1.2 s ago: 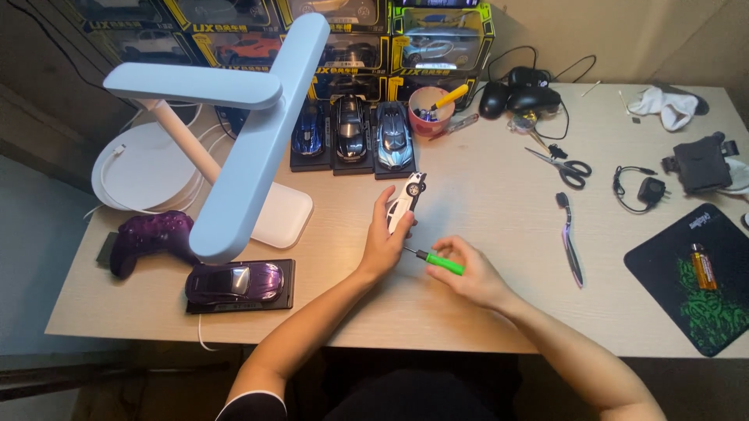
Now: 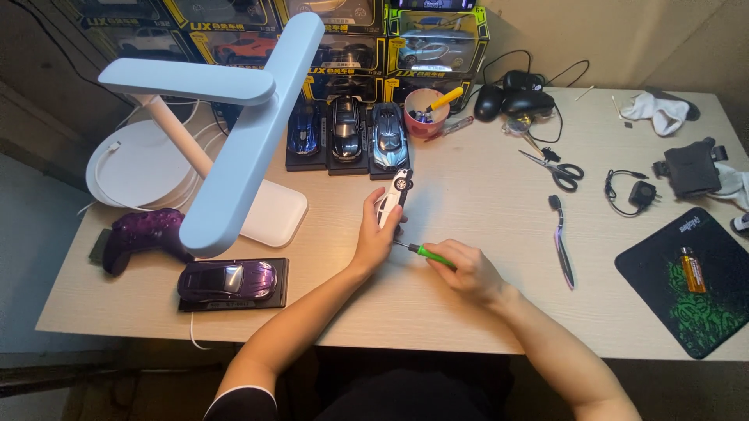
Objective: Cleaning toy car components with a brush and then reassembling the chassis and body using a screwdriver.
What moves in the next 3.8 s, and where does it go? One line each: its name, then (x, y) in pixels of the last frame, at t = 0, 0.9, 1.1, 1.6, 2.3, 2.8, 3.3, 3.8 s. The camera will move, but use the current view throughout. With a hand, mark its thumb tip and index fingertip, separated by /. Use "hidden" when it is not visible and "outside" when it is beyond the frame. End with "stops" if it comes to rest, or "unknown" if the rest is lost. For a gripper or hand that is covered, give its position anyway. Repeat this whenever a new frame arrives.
white toy car: (394, 199) (391, 197) (392, 197) (386, 191) (377, 227) (387, 209) stops
green-handled screwdriver: (428, 254) (428, 248) (429, 247) (453, 222) (463, 215) (468, 213) (464, 214) (462, 215)
left hand: (398, 208)/(383, 191) (398, 210)/(379, 181) (400, 210)/(378, 180) (397, 205)/(379, 177) (373, 249)/(368, 205) (392, 233)/(366, 183) (391, 233)/(366, 183) (392, 228)/(369, 176)
right hand: (430, 257)/(423, 248) (436, 252)/(425, 247) (435, 253)/(428, 244) (463, 224)/(460, 248) (472, 221)/(466, 228) (478, 218)/(471, 226) (474, 219)/(467, 226) (472, 221)/(465, 225)

